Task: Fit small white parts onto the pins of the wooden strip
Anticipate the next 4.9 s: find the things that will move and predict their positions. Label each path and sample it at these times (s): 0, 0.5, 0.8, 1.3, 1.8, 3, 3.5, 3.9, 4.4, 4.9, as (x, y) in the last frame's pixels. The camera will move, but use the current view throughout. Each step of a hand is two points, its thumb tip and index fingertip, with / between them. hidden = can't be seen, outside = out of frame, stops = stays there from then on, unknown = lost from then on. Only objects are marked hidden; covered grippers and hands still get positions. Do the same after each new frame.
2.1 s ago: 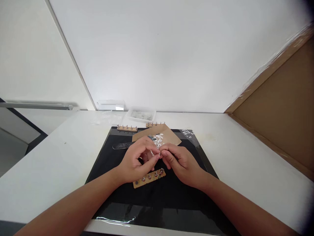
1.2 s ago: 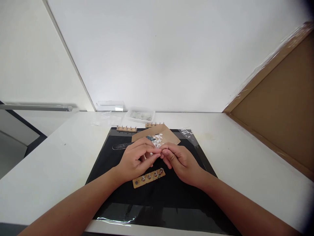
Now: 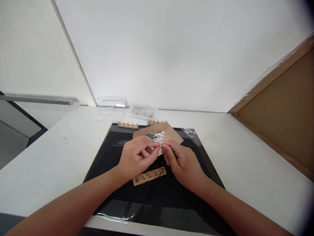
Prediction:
white artificial nail tip: (161, 146) (160, 147) (159, 148) (158, 152) (160, 151) (161, 158) (164, 151) (164, 150) (167, 146) (165, 148)
left hand: (158, 149)/(161, 146) (157, 148)/(160, 148) (155, 149)/(158, 150) (153, 153)/(154, 154) (157, 155)/(159, 152) (160, 159)/(159, 160) (147, 133)/(145, 133) (144, 134)/(146, 134) (139, 137)/(147, 131) (146, 134)/(147, 131)
right hand: (163, 146)/(165, 158) (161, 146)/(166, 159) (160, 146)/(167, 161) (160, 147)/(166, 163) (162, 146)/(165, 161) (163, 156)/(165, 171) (162, 154)/(158, 154) (161, 154)/(156, 149) (163, 150)/(158, 148) (161, 152)/(156, 150)

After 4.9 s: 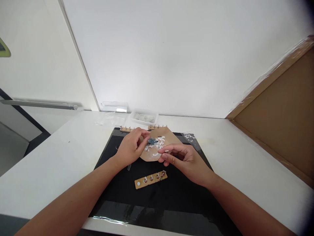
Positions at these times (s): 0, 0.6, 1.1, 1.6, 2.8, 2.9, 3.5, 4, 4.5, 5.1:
white artificial nail tip: (166, 151) (166, 151) (170, 149) (182, 135) (143, 184) (141, 185) (139, 183) (139, 185) (138, 184) (138, 181)
left hand: (148, 138)/(149, 135) (148, 137)/(150, 138) (154, 152)/(149, 158) (146, 190)/(141, 173) (143, 187)/(140, 181) (142, 188)/(140, 181) (138, 187)/(137, 187) (134, 187)/(137, 187) stops
right hand: (162, 155)/(158, 153) (162, 154)/(160, 152) (166, 153)/(169, 153) (178, 139)/(181, 140) (136, 190)/(142, 184) (136, 191)/(142, 184) (134, 188)/(140, 181) (136, 189)/(140, 182) (137, 189)/(139, 181) (138, 182)/(141, 181)

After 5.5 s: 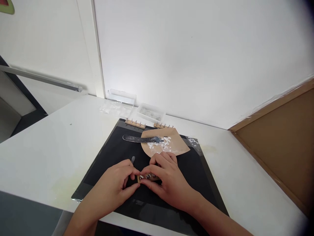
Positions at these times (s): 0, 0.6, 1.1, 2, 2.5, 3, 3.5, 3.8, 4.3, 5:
left hand: (137, 182)/(138, 182) (137, 182)/(139, 181) (139, 180)/(142, 181) (142, 178)/(142, 181) (142, 180)/(141, 177) (142, 180)/(141, 178) (141, 179)/(140, 178) (141, 180)/(140, 178) (141, 181)/(142, 177) (143, 176)/(143, 174)
right hand: (142, 178)/(143, 174) (143, 178)/(143, 177) (168, 171)/(165, 167) (173, 176)/(169, 173) (172, 174)/(168, 174) (171, 174)/(169, 175) (173, 167)/(173, 169) (185, 145)/(178, 145) (190, 136)/(188, 143) (192, 135)/(190, 143)

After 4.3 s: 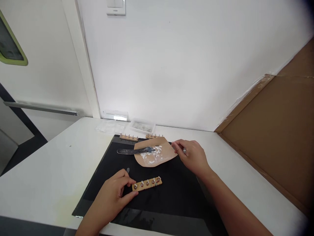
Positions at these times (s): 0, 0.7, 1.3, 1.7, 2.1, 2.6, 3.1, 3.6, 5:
left hand: (136, 191)/(137, 188) (136, 185)/(137, 184) (136, 186)/(136, 182) (135, 186)/(136, 182) (135, 188)/(136, 184) (135, 188)/(136, 184) (135, 187)/(136, 183) (135, 187)/(136, 184) (137, 186)/(136, 180)
right hand: (174, 143)/(174, 149) (175, 142)/(176, 149) (193, 137)/(195, 133) (199, 137)/(202, 141) (197, 138)/(201, 144) (199, 141)/(202, 145) (201, 143)/(203, 141) (201, 142)/(204, 147) (199, 140)/(196, 144)

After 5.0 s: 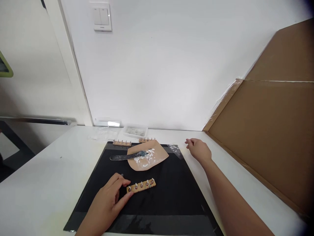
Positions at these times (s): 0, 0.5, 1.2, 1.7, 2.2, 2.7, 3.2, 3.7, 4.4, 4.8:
clear artificial nail tip: (122, 175) (122, 175) (122, 175) (122, 175) (122, 175) (122, 175) (122, 175) (122, 175) (122, 178) (128, 167)
left hand: (130, 190)/(130, 185) (117, 162)/(126, 156) (116, 151)/(117, 157) (137, 198)/(149, 173) (132, 176)/(145, 168) (122, 150)/(126, 142) (124, 153)/(128, 151) (121, 163)/(123, 166) (121, 181)/(124, 179) (126, 168)/(126, 172)
right hand: (188, 141)/(186, 144) (191, 143)/(190, 139) (185, 138)/(183, 132) (176, 141)/(188, 127) (169, 143)/(174, 148) (164, 148)/(166, 146) (163, 152)/(165, 153) (165, 150)/(171, 156) stops

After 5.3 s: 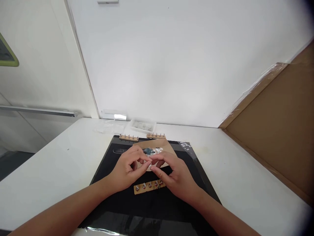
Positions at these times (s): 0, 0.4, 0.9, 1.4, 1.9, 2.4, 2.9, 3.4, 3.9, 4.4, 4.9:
clear artificial nail tip: (151, 163) (151, 159) (159, 154) (159, 156) (160, 154) (160, 153) (162, 152) (163, 152) (161, 153) (162, 152) (160, 154)
dark nail file: (120, 151) (120, 151) (120, 151) (134, 152) (133, 151) (146, 153) (145, 153) (147, 155) stops
left hand: (149, 163)/(151, 163) (149, 161)/(152, 162) (132, 146)/(132, 144) (132, 152)/(129, 151) (134, 151)/(131, 152) (145, 155)/(143, 158) (144, 156)/(142, 158) (144, 158)/(144, 164) (145, 160)/(149, 159) stops
right hand: (152, 165)/(150, 159) (153, 163)/(149, 157) (161, 156)/(157, 154) (160, 156)/(159, 157) (162, 154)/(161, 155) (162, 154)/(161, 157) stops

